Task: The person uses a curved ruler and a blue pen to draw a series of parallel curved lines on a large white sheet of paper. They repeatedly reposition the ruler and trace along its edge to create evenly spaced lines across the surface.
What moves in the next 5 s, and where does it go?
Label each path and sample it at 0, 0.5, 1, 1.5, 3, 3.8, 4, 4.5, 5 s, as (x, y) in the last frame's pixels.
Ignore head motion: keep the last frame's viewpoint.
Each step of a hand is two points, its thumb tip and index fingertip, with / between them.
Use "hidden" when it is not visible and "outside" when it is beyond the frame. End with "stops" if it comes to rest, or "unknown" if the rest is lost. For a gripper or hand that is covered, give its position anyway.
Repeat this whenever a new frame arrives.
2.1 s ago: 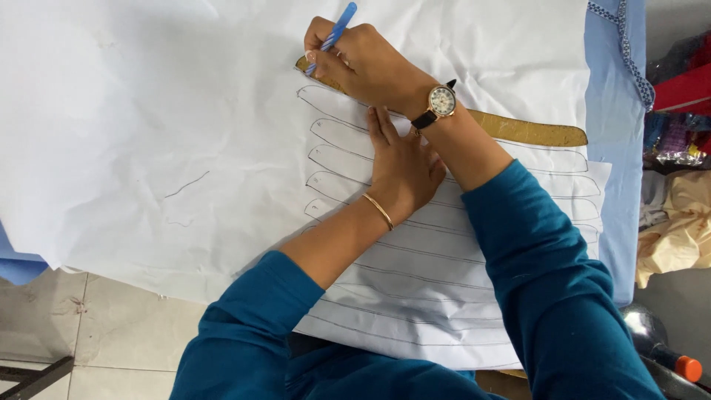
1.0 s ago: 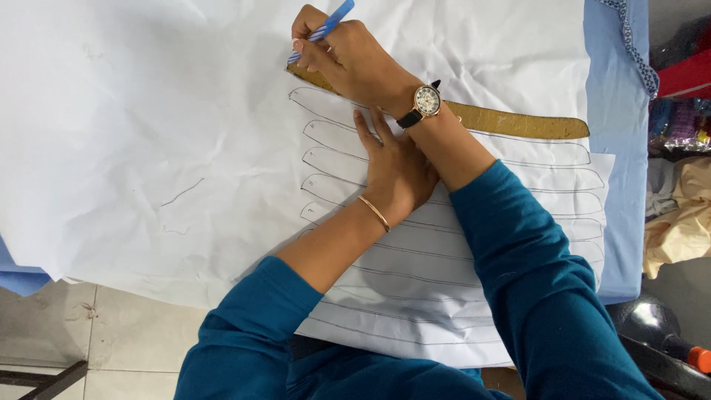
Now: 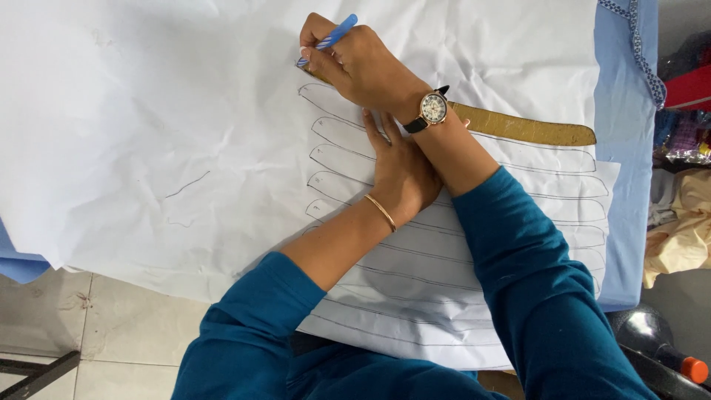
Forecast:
blue pen: (329, 40) (328, 35) (331, 31) (328, 32) (326, 29) (324, 31) (324, 31) (336, 23) (337, 20)
left hand: (444, 159)/(453, 110) (445, 160)/(449, 110) (445, 161)/(457, 112) (442, 161)/(446, 110) (448, 162)/(463, 115) (447, 161)/(463, 114) (445, 162)/(463, 116) (444, 158)/(439, 108) (442, 157)/(441, 109)
right hand: (305, 53)/(310, 59) (305, 48)/(309, 52) (308, 42)/(312, 49) (309, 44)/(311, 50) (307, 37)/(311, 46) (307, 40)/(311, 49) (309, 39)/(311, 49) (326, 32)/(329, 43) (318, 26)/(322, 36)

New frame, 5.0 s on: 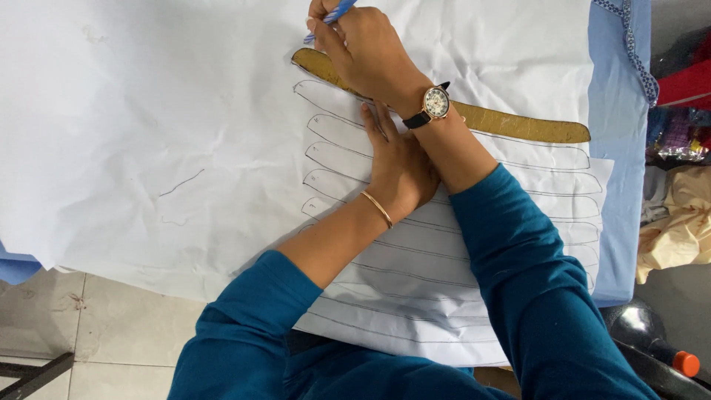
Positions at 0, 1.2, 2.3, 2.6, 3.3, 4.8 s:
blue pen: (332, 16) (439, 46) (471, 133) (471, 133) (508, 114) (301, 15)
left hand: (438, 154)/(437, 106) (449, 154)/(459, 117) (420, 116)/(381, 82) (428, 109)/(362, 79) (431, 107)/(365, 83) (424, 111)/(358, 61)
right hand: (313, 22)/(318, 32) (418, 8)/(405, 22) (465, 124)/(469, 123) (463, 125)/(469, 124) (476, 106)/(466, 90) (287, 16)/(294, 27)

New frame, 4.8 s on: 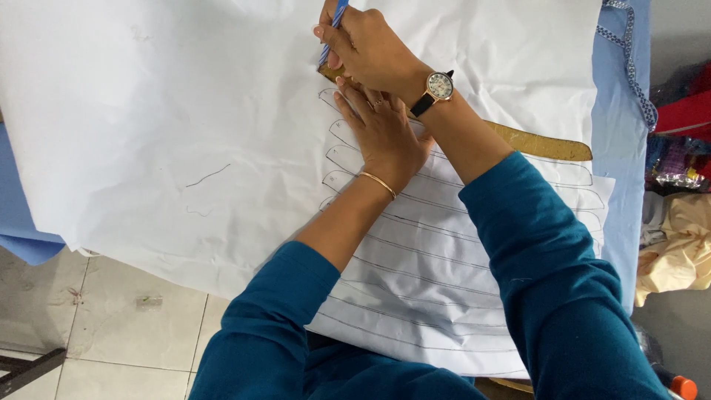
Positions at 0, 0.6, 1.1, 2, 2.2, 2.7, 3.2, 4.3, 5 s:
blue pen: (332, 27) (351, 25) (406, 43) (443, 53) (481, 77) (542, 109) (473, 76) (481, 139) (481, 137)
left hand: (436, 122)/(378, 72) (433, 123)/(381, 77) (440, 115)/(384, 79) (444, 115)/(384, 95) (442, 116)/(384, 94) (442, 116)/(390, 97) (447, 116)/(391, 98) (446, 117)/(390, 97) (346, 72)/(372, 99)
right hand: (320, 27)/(325, 37) (337, 28)/(342, 42) (385, 48)/(391, 63) (419, 56)/(421, 72) (452, 81)/(454, 93) (516, 108)/(515, 117) (449, 78)/(448, 87) (486, 131)/(480, 125) (491, 133)/(478, 127)

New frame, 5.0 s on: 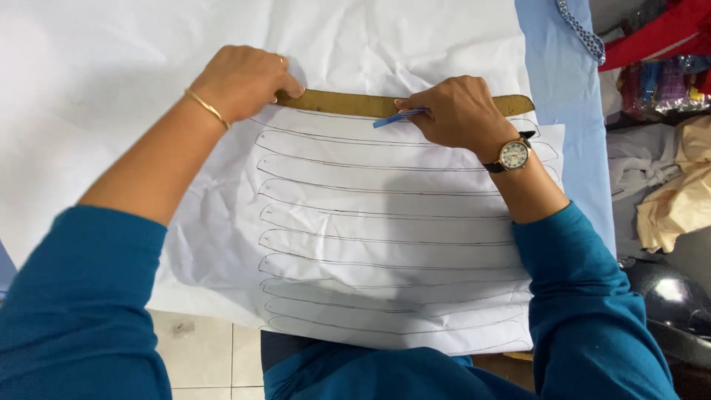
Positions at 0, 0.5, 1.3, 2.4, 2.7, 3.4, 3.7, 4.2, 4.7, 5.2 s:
blue pen: (407, 114) (409, 115) (427, 96) (404, 105) (374, 106) (392, 92) (463, 85) (415, 88) (487, 70) (458, 120)
left hand: (260, 85)/(294, 103) (277, 78)/(297, 81) (284, 94)/(371, 109) (282, 102)/(371, 107) (281, 103)/(363, 103) (288, 88)/(363, 106) (292, 75)/(372, 107) (295, 79)/(370, 108) (304, 66)/(371, 110) (306, 78)/(370, 107)
right hand: (414, 108)/(401, 105) (411, 109)/(404, 104) (427, 93)/(400, 84) (375, 113)/(382, 109) (347, 113)/(352, 109) (368, 104)/(375, 104) (439, 98)/(447, 103) (392, 99)/(396, 100) (476, 73)/(502, 91) (473, 113)/(446, 107)

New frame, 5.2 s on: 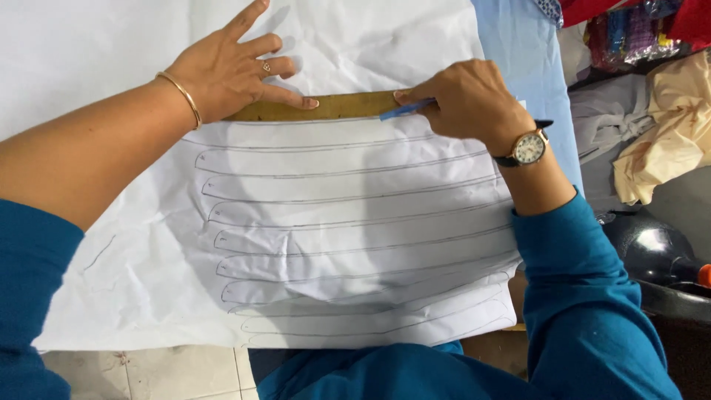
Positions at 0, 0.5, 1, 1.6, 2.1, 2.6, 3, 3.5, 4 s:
blue pen: (413, 107) (409, 101) (410, 101) (411, 98) (411, 99) (412, 90) (412, 50) (401, 61) (357, 61)
left hand: (238, 84)/(315, 106) (312, 116)/(312, 97) (366, 137)/(366, 96) (364, 138)/(362, 101) (363, 137)/(362, 98) (362, 138)/(370, 100) (361, 140)/(370, 102) (361, 138)/(370, 102) (365, 138)/(367, 113)
right hand: (428, 98)/(399, 94) (429, 94)/(396, 92) (426, 96)/(396, 90) (421, 95)/(400, 89) (425, 96)/(399, 91) (413, 90)/(408, 93) (383, 51)/(392, 58) (374, 66)/(380, 71) (332, 68)/(343, 74)

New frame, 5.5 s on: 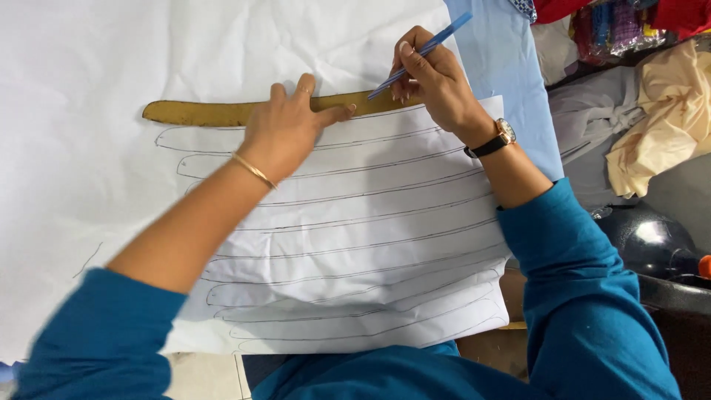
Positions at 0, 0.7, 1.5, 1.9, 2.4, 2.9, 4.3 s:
blue pen: (420, 56) (415, 83) (385, 107) (387, 107) (404, 93) (454, 61) (445, 63)
left hand: (298, 123)/(352, 110) (294, 122)/(365, 109) (291, 124)/(354, 103) (291, 123)/(359, 105) (292, 121)/(366, 108) stops
right hand: (402, 46)/(401, 65) (391, 88)/(392, 92) (359, 114)/(359, 112) (359, 112)/(364, 109) (376, 103)/(378, 101) (425, 70)/(430, 85) (440, 75)/(441, 66)

